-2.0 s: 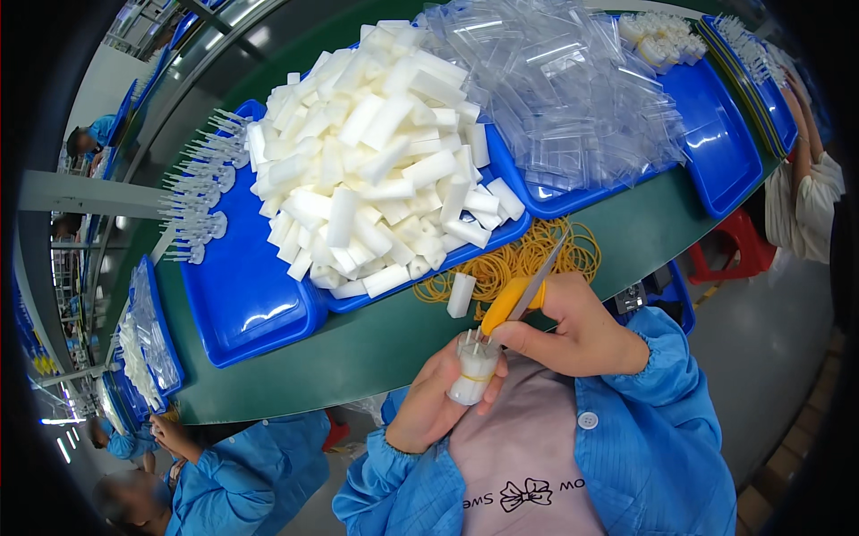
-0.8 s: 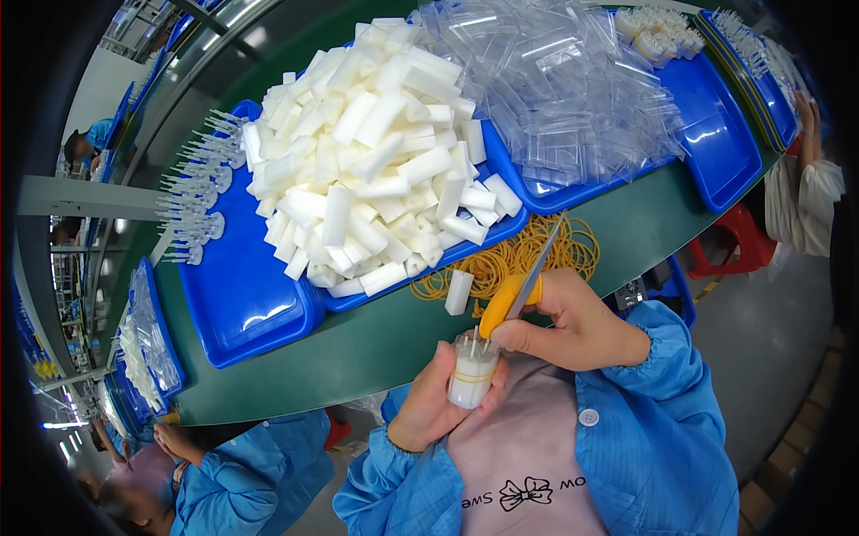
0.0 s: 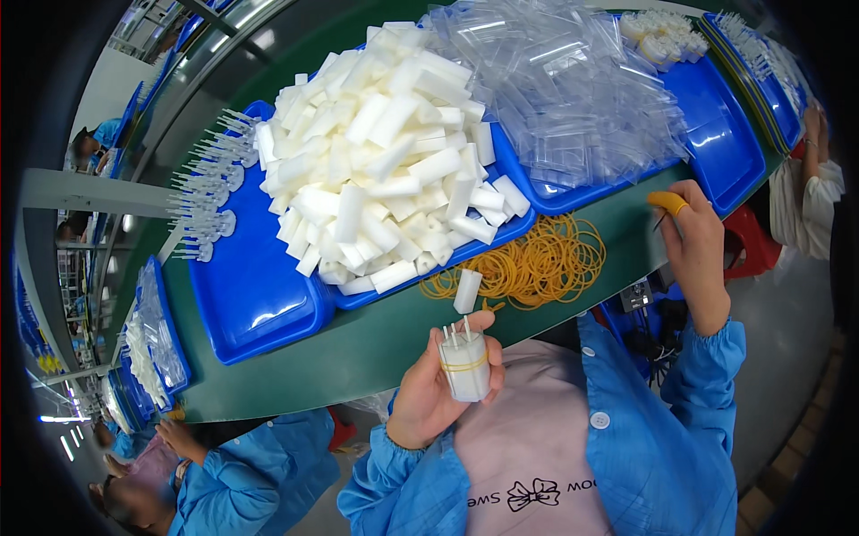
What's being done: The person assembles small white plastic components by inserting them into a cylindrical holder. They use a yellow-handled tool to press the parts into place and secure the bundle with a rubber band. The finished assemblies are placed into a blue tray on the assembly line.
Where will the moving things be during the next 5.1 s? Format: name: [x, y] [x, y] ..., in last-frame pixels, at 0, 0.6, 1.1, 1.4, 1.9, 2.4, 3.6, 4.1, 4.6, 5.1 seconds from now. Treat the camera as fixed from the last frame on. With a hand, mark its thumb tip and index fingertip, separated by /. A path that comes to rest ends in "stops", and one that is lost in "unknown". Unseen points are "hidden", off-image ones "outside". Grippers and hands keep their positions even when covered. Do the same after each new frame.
white cylindrical assembly with rubber band: [466, 364] [509, 344] [517, 343] [517, 347] [515, 340] [505, 341] [516, 353] [584, 369] [720, 82] [711, 80]
left hand: [422, 324]/[487, 315] [476, 330]/[519, 301] [504, 345]/[534, 305] [504, 349]/[537, 304] [503, 341]/[540, 299] [498, 339]/[532, 301] [503, 355]/[540, 305] [540, 409]/[549, 317] [390, 354]/[405, 319] [387, 332]/[397, 310]
right hand: [664, 215]/[664, 201] [533, 388]/[525, 305] [532, 384]/[524, 299] [530, 385]/[522, 302] [528, 387]/[526, 294] [525, 385]/[519, 298] [522, 390]/[510, 303] [598, 404]/[566, 343] [711, 77]/[725, 72] [658, 92]/[662, 87]

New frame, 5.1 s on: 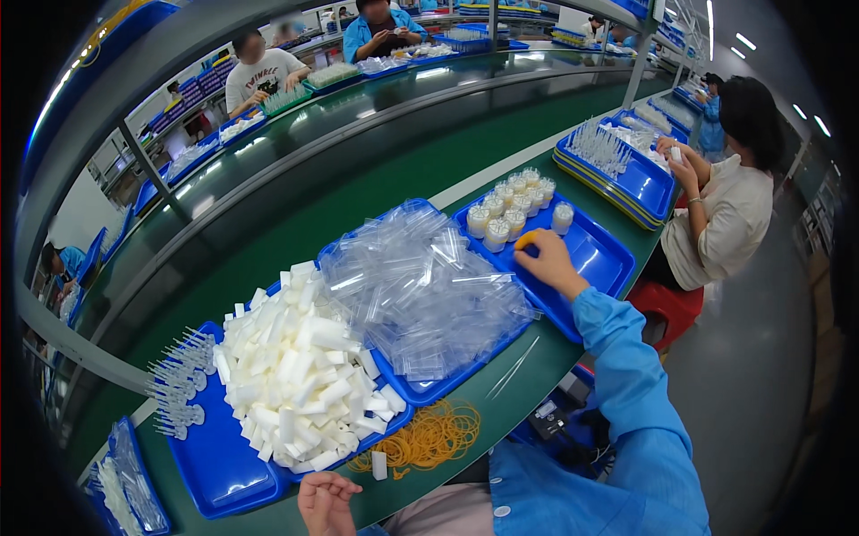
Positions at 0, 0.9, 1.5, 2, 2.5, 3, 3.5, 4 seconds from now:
white plastic pronged holder: hidden hidden hidden hidden [188, 425] [388, 518] [395, 514] [367, 498]
white foam block: [378, 465] [378, 465] [378, 465] [379, 459] [394, 456] [410, 453] [410, 485] [369, 488]
left hand: [323, 492]/[328, 479] [323, 492]/[326, 484] [222, 470]/[211, 455] [197, 393]/[189, 374] [194, 429]/[188, 425] outside/[375, 525] [397, 535]/[384, 521] [373, 520]/[354, 505]
right hand: [517, 255]/[521, 248] [567, 217]/[570, 212] [541, 245]/[536, 228] [404, 490]/[377, 483] [397, 476]/[367, 469] [411, 445]/[398, 431] [411, 468]/[404, 462] [374, 409]/[367, 386]

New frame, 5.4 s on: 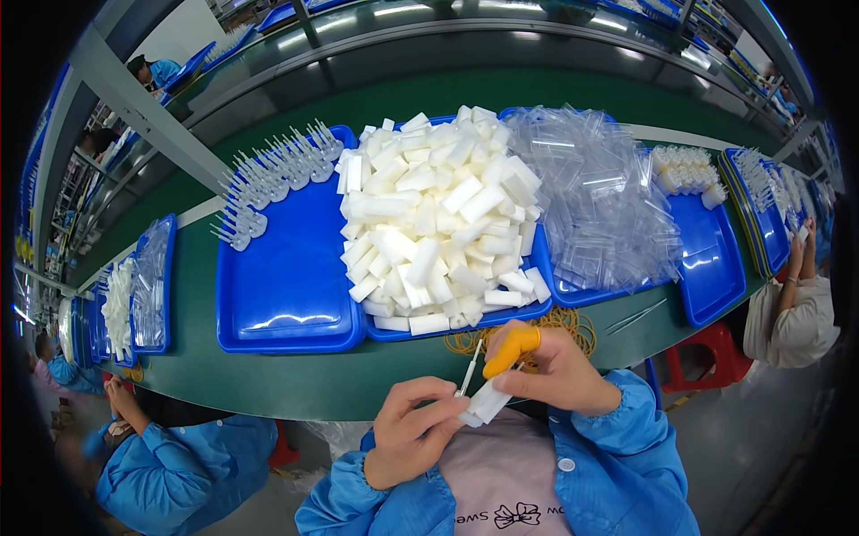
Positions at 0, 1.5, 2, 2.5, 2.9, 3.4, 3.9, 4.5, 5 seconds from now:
white plastic pronged holder: [479, 395] [488, 392] [489, 390] [474, 378] [491, 387] [496, 401] [449, 379] [454, 390] [467, 392]
white foam block: hidden [509, 365] [498, 387] [485, 377] [502, 386] hidden hidden hidden hidden
white foam block: hidden hidden [516, 283] [514, 293] [502, 337] [498, 406] hidden hidden hidden
white foam block: hidden hidden hidden hidden hidden hidden hidden [468, 319] [472, 389]
left hand: [463, 416]/[461, 398] [476, 423]/[475, 404] [469, 409]/[461, 388] [460, 407]/[461, 392] [477, 419]/[487, 407] [489, 437]/[481, 421] [432, 408]/[423, 390] [441, 425]/[453, 418] [453, 424]/[461, 422]
right hand: [497, 384]/[492, 372] [514, 346]/[506, 338] [500, 367]/[493, 353] [508, 294]/[507, 264] [490, 315]/[474, 317] [498, 393]/[491, 381] [458, 279]/[435, 266] [477, 320]/[460, 278] [480, 380]/[471, 363]

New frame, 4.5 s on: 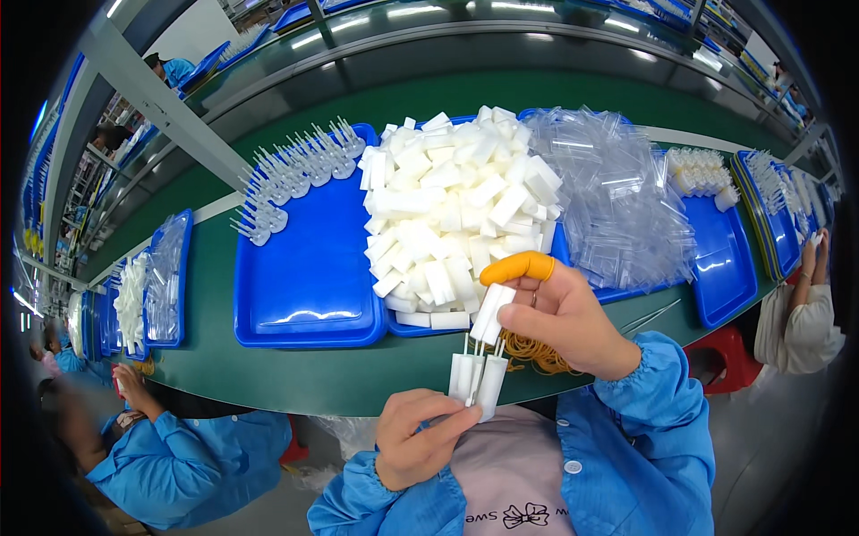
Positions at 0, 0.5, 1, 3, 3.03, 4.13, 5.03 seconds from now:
white plastic pronged holder: [475, 385] [488, 387] [501, 387] [520, 380] [521, 380] [514, 381] [493, 366]
white foam block: [493, 314] [495, 382] hidden hidden hidden hidden hidden
left hand: [461, 420]/[474, 412] [472, 419]/[482, 416] [498, 423]/[466, 380] [505, 414]/[498, 374] [505, 415]/[498, 374] [502, 412]/[501, 381] [478, 399]/[458, 353]
right hand: [502, 314]/[485, 273] [503, 374]/[494, 357] [514, 389]/[508, 377] [556, 367]/[564, 332] [554, 367]/[563, 331] [542, 379]/[559, 338] [570, 360]/[575, 336]

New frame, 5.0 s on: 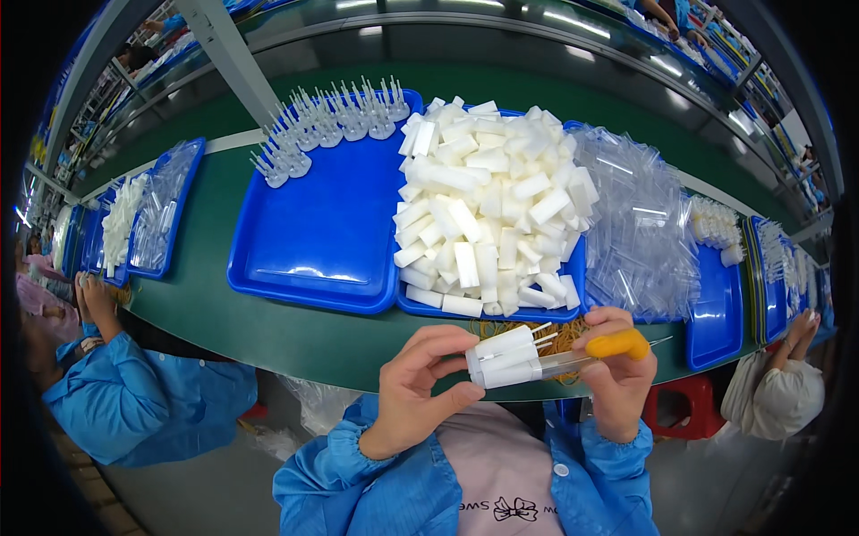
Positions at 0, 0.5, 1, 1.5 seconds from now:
white plastic pronged holder: [505, 359] [525, 378] [524, 371] [508, 356]
clear plastic divider: [561, 363] [548, 376] [539, 382] [513, 368]
left hand: [481, 390]/[472, 339] [502, 412]/[497, 365] [503, 401]/[504, 349] [478, 382]/[483, 334]
right hand: [579, 367]/[589, 345] [555, 397]/[566, 374] [552, 388]/[564, 363] [625, 299]/[637, 281]

